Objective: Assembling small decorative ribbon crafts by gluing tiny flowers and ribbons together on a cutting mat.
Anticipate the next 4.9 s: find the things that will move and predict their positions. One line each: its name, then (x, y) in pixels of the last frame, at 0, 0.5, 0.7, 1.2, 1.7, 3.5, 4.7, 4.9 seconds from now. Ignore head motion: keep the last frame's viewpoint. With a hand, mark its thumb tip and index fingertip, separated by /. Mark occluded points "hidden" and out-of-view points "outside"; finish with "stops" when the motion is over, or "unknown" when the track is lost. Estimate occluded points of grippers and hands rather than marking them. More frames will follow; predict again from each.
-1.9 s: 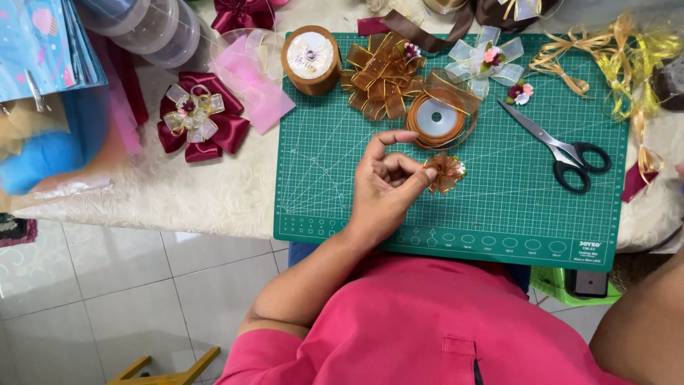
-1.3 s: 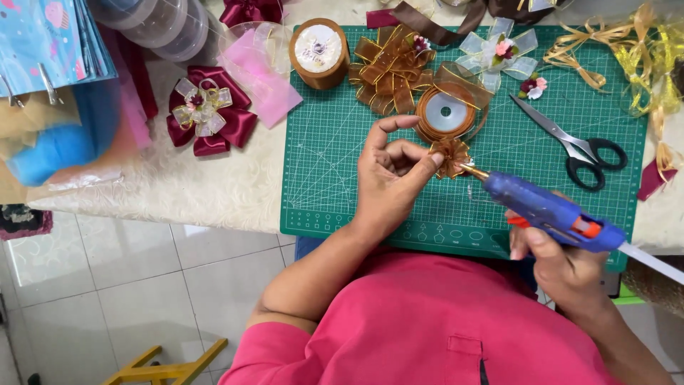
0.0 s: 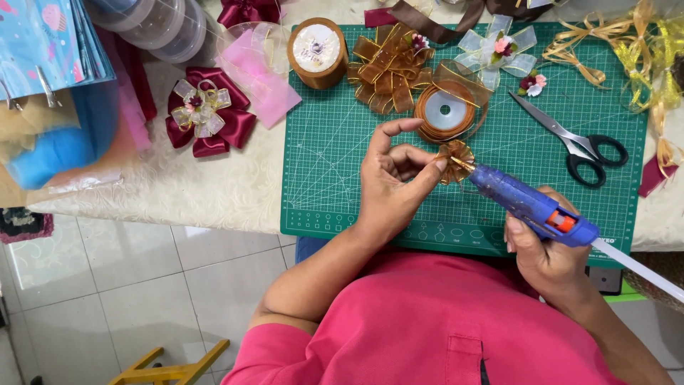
small brown ribbon rosette: (455, 161) (451, 159) (450, 158) (451, 158) (451, 158) (426, 152) (452, 158) (458, 158)
blue hot glue gun: (530, 205) (528, 212) (524, 212) (527, 209) (528, 211) outside hidden hidden
tiny pink, white and maroon flower cluster: (469, 164) (469, 164) (469, 164) (469, 164) (469, 164) (469, 164) (479, 182) (471, 174)
left hand: (443, 160)/(419, 126) (437, 157)/(414, 126) (437, 157)/(414, 126) (438, 157)/(415, 126) (439, 156)/(417, 126) (415, 151)/(390, 121) (439, 161)/(417, 131) (444, 165)/(424, 137)
right hand: (512, 216)/(511, 221) (512, 222)/(511, 221) (507, 222)/(509, 221) (510, 220)/(515, 218) (511, 223)/(517, 218) outside (481, 184)/(486, 185) (472, 179)/(477, 181)

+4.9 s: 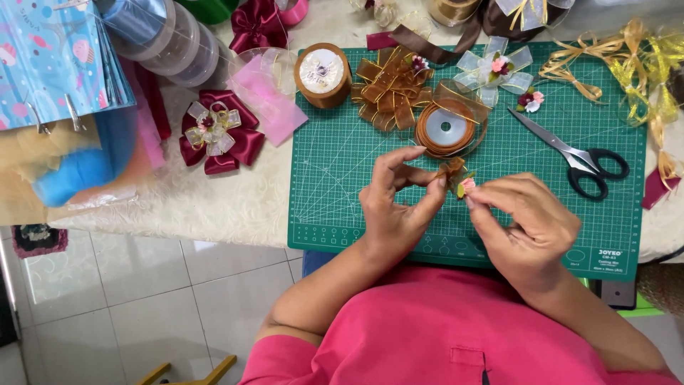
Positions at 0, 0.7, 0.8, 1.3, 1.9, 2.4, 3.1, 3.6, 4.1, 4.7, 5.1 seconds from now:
small brown ribbon rosette: (453, 172) (462, 178) (461, 178) (462, 182) (464, 191) (472, 191) (470, 193) (468, 191) (460, 188) (451, 188) (454, 202)
tiny pink, white and maroon flower cluster: (466, 187) (469, 188) (469, 189) (468, 187) (479, 191) (489, 193) (485, 193) (473, 195) (464, 195) (454, 196) (456, 205)
left hand: (441, 179)/(420, 153) (447, 186)/(429, 159) (447, 185)/(430, 160) (452, 187)/(430, 158) (455, 196)/(435, 161) (461, 194)/(441, 158) (461, 198)/(436, 154) (457, 199)/(438, 157) (459, 197)/(424, 148) (457, 202)/(428, 149) (459, 211)/(436, 155)
right hand: (468, 192)/(473, 194) (473, 190)/(476, 193) (473, 190)/(475, 192) (474, 188)/(474, 191) (484, 195)/(478, 198) (493, 194)/(489, 197) (484, 197)/(484, 200) (475, 196)/(470, 201) (467, 198)/(470, 194) (461, 203)/(473, 178) (471, 202)/(476, 185)

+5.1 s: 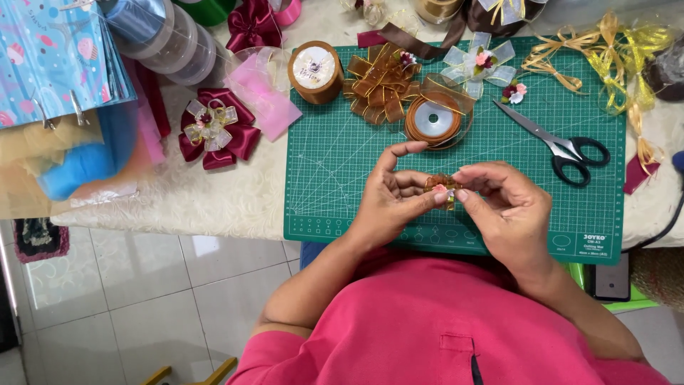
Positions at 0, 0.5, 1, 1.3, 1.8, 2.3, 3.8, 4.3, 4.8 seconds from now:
small brown ribbon rosette: (442, 189) (437, 186) (439, 182) (441, 186) (436, 189) (473, 177) stops
tiny pink, white and maroon flower cluster: (444, 192) (440, 189) (439, 186) (443, 189) (460, 181) (477, 173) stops
spool of sheer brown gold-edged ribbon: (433, 119) (433, 119) (433, 119) (433, 119) (433, 119) (433, 119) (440, 117) (440, 117) (423, 137)
left hand: (446, 197)/(424, 145) (442, 194)/(419, 142) (442, 194)/(416, 142) (438, 195)/(417, 144) (429, 194)/(416, 148) (418, 169)/(414, 141) (441, 147)/(426, 119) (454, 136)/(432, 109) (435, 164)/(416, 128)
right hand: (458, 188)/(461, 171) (448, 198)/(449, 184) (447, 189)/(444, 183) (447, 190)/(445, 193) (438, 190)/(439, 193) (476, 182)/(480, 171) (572, 51)/(576, 42) (459, 100)/(466, 94) (527, 93)/(527, 83)

